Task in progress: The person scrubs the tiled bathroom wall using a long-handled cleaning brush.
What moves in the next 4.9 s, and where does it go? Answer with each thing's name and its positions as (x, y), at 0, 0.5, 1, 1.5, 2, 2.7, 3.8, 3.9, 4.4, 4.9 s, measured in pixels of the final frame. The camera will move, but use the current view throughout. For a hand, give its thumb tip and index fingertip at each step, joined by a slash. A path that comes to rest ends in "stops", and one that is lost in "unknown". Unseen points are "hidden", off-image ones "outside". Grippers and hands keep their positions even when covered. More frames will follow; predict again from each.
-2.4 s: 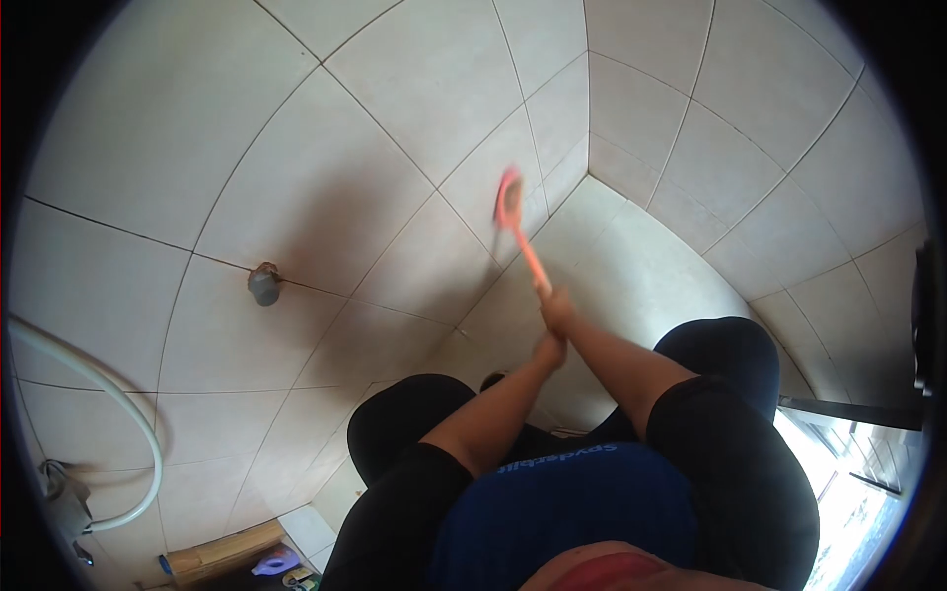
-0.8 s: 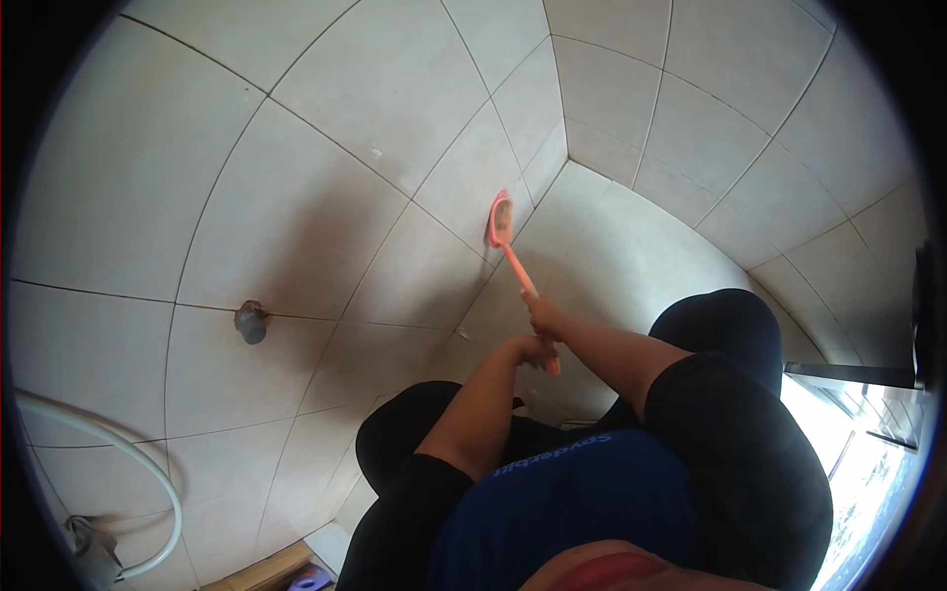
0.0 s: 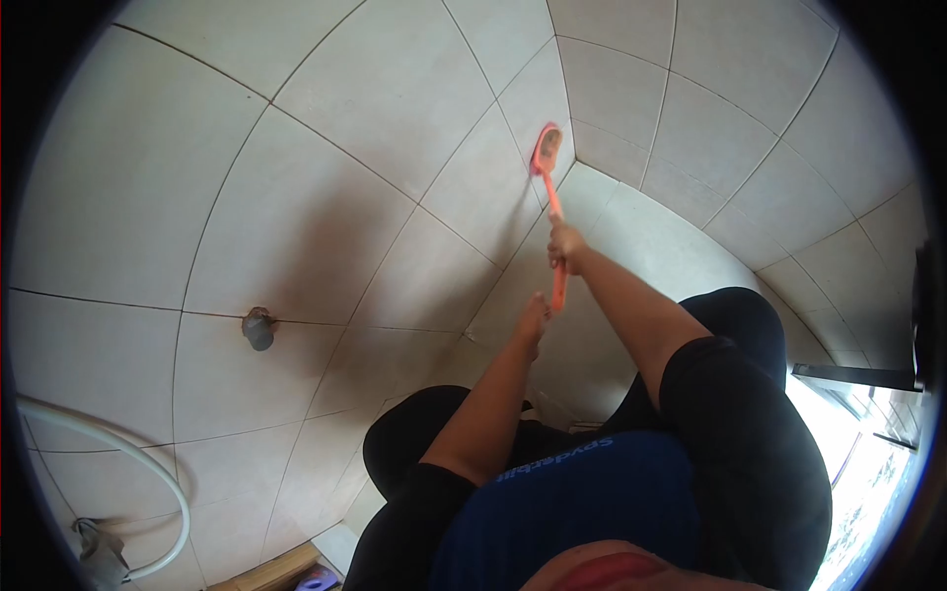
pink-orange long-handled cleaning brush: (555, 204) (553, 186) (549, 171) (539, 165) (527, 171) (560, 109) (576, 82) (565, 61) (580, 16) outside
left hand: (540, 293)/(543, 296) (517, 295)/(525, 300) (500, 298)/(520, 297) (496, 302)/(521, 301) (498, 302)/(525, 301) (508, 269)/(528, 263) (571, 162)/(594, 189) (574, 149)/(599, 176) (575, 105)/(609, 133) (580, 106)/(604, 113)
right hand: (553, 211)/(554, 238) (557, 200)/(548, 235) (546, 189)/(539, 220) (538, 193)/(539, 218) (526, 198)/(528, 228) (562, 117)/(560, 150) (563, 95)/(556, 125) (555, 88)/(541, 112) (574, 44)/(561, 55) (579, 26)/(558, 39)

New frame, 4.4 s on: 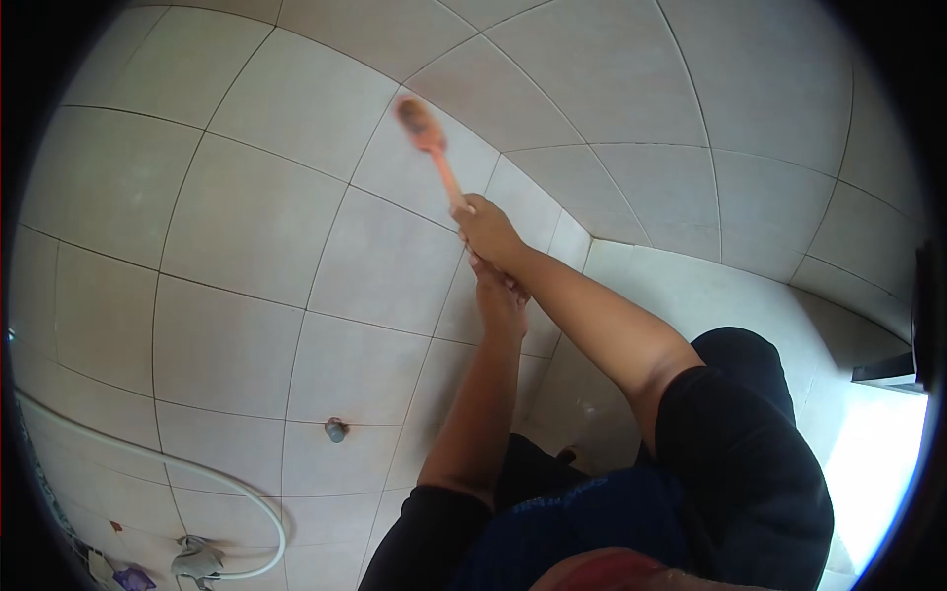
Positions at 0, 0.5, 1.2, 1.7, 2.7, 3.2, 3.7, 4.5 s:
pink-orange long-handled cleaning brush: (450, 182) (413, 186) (492, 215) (497, 236) (522, 247) (536, 253) (551, 266) (557, 273)
left hand: (473, 257)/(509, 263) (477, 255)/(506, 244) (507, 286)/(529, 301) (517, 307)/(536, 323) (530, 312)/(543, 326) (541, 310)/(551, 323) (557, 315)/(564, 330) (562, 317)/(572, 333)
right hand: (454, 210)/(457, 216) (436, 207)/(438, 216) (498, 238)/(492, 251) (502, 255)/(504, 273) (525, 263)/(527, 281) (537, 264)/(539, 280) (552, 273)/(553, 287) (558, 276)/(560, 291)

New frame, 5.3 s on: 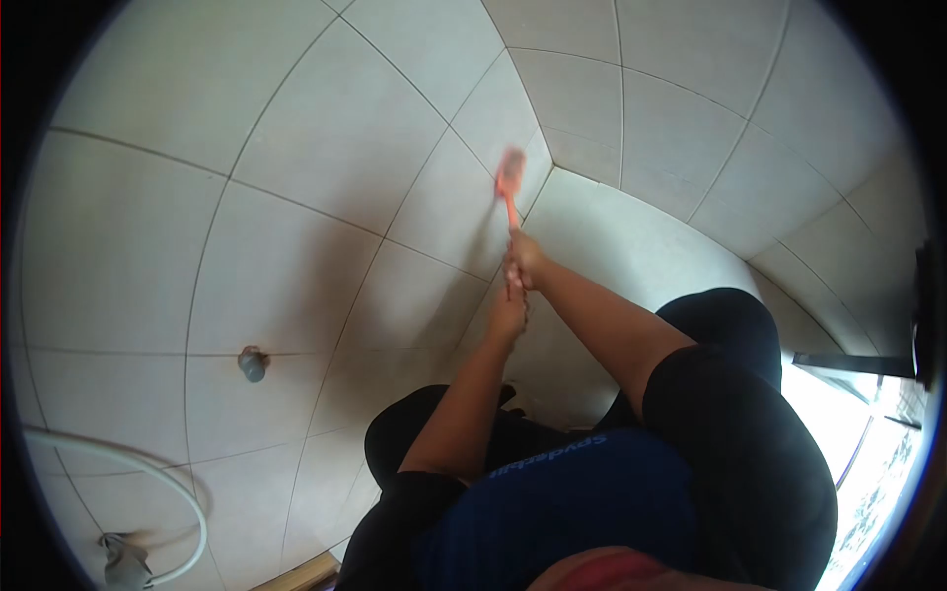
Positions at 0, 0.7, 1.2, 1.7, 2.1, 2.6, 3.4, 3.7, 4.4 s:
pink-orange long-handled cleaning brush: (512, 216) (508, 297) (501, 325) (520, 273) (515, 269) (488, 281) (490, 271) (543, 222) (547, 222)
left hand: (514, 273)/(524, 289) (528, 342)/(526, 332) (544, 383)/(531, 393) (520, 326)/(515, 326) (515, 291)/(513, 290) (518, 298)/(515, 289) (527, 301)/(518, 276) (528, 301)/(514, 270) (542, 271)/(536, 277)
right hand: (511, 225)/(508, 245) (510, 327)/(523, 322) (512, 355)/(517, 357) (518, 318)/(514, 310) (514, 306)/(520, 300) (503, 316)/(506, 306) (509, 320)/(515, 307) (536, 253)/(545, 249) (540, 243)/(554, 240)

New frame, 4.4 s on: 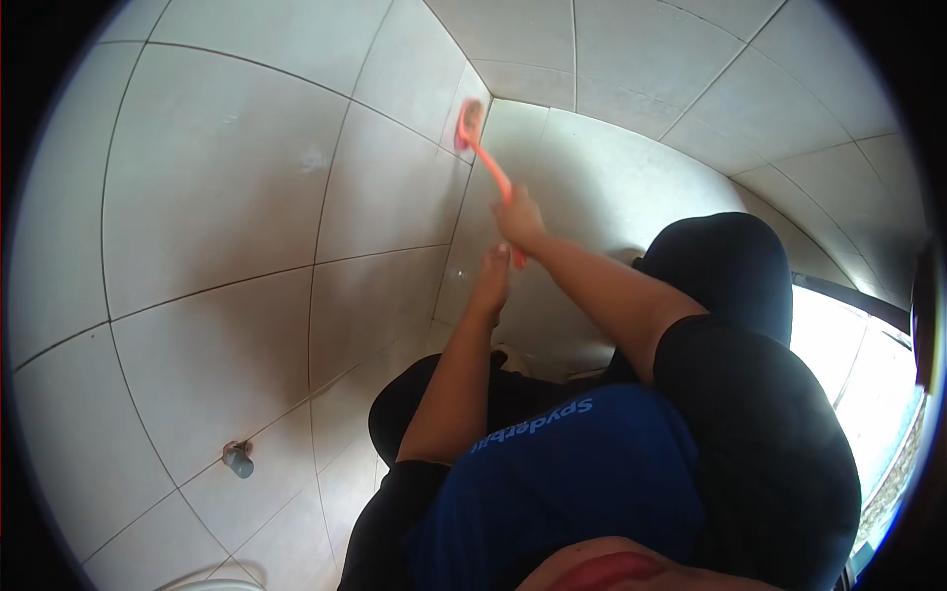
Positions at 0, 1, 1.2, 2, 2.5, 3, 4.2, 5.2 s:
pink-orange long-handled cleaning brush: (500, 177) (516, 159) (515, 151) (526, 148) (513, 155) (509, 171) (495, 183) (469, 185)
left hand: (508, 246)/(501, 246) (531, 218)/(543, 237) (529, 216)/(540, 231) (545, 203)/(555, 218) (520, 214)/(531, 230) (525, 231)/(533, 248) (510, 262)/(511, 273) (486, 294)/(486, 302)
right hand: (498, 205)/(513, 197) (515, 168)/(522, 181) (515, 161)/(522, 171) (523, 158)/(526, 170) (510, 172)/(513, 182) (504, 185)/(508, 196) (489, 201)/(491, 217) (474, 214)/(468, 234)

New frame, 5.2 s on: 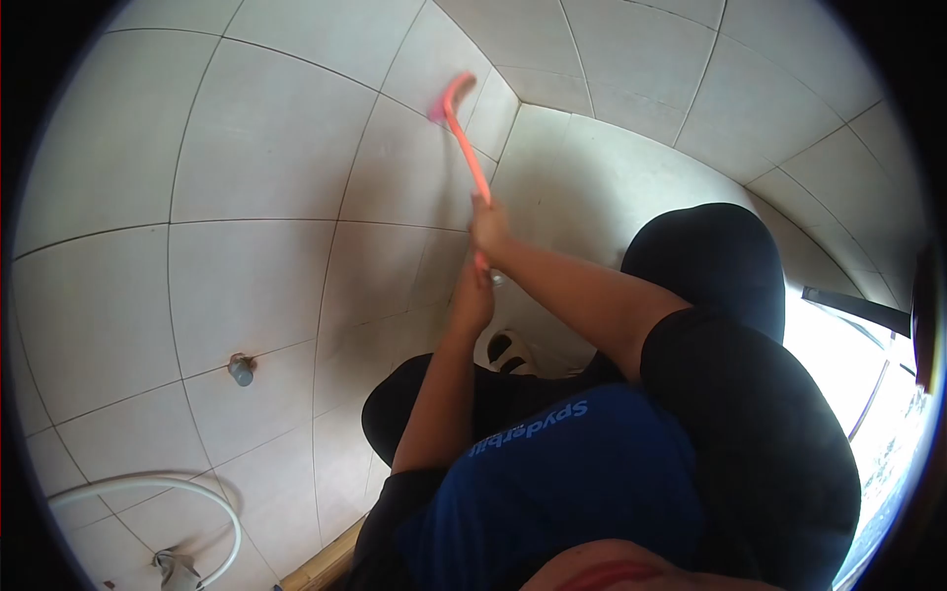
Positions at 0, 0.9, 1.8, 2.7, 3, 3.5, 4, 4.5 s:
pink-orange long-handled cleaning brush: (475, 168) (480, 173) (486, 138) (480, 151) (495, 207) (483, 193) (472, 197) (475, 201)
left hand: (479, 260)/(483, 272) (480, 255)/(488, 266) (479, 222)/(493, 233) (466, 228)/(483, 243) (500, 264)/(511, 278) (484, 255)/(501, 267) (494, 264)/(506, 281) (488, 263)/(497, 282)
right hand: (478, 194)/(474, 213) (481, 192)/(477, 213) (489, 156)/(482, 179) (477, 165)/(474, 182) (488, 214)/(492, 230) (482, 200)/(481, 212) (478, 207)/(482, 227) (482, 205)/(483, 225)

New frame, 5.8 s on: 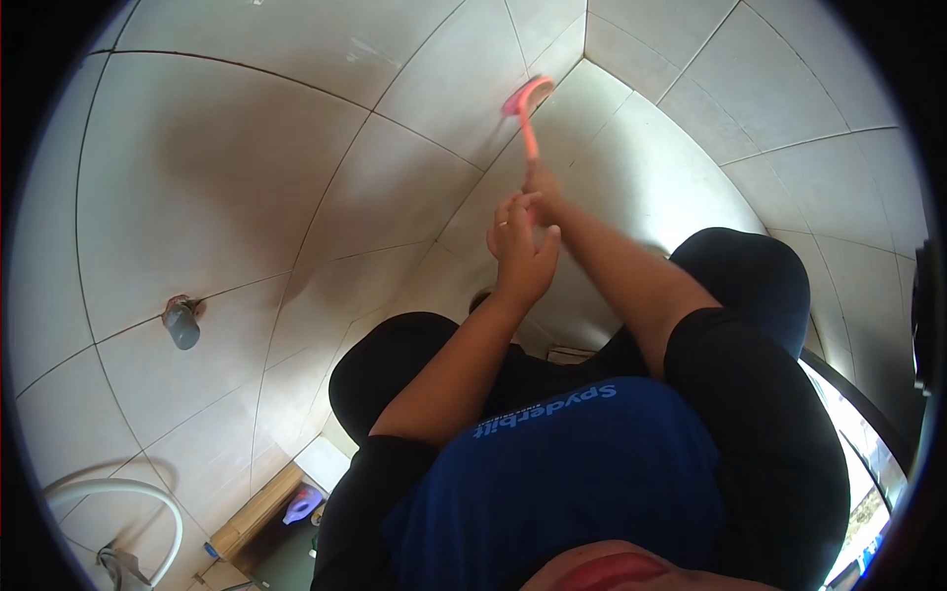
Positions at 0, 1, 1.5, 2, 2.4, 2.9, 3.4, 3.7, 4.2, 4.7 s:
pink-orange long-handled cleaning brush: (531, 149) (554, 132) (557, 126) (556, 137) (549, 144) (552, 134) (547, 137) (517, 177) (520, 170) (536, 159)
left hand: (554, 229)/(530, 191) (528, 221)/(503, 207) (525, 213)/(502, 198) (524, 212)/(501, 198) (528, 212)/(512, 199) (516, 201)/(494, 186) (513, 199)/(492, 185) (524, 195)/(502, 181) (520, 200)/(502, 187) (527, 199)/(511, 185)
right hand: (517, 185)/(520, 174) (541, 151)/(538, 153) (546, 144)/(539, 156) (553, 139)/(542, 162) (540, 166)/(543, 165) (537, 153)/(540, 160) (527, 167)/(530, 170) (510, 189)/(509, 198) (515, 181)/(515, 189) (529, 173)/(531, 177)

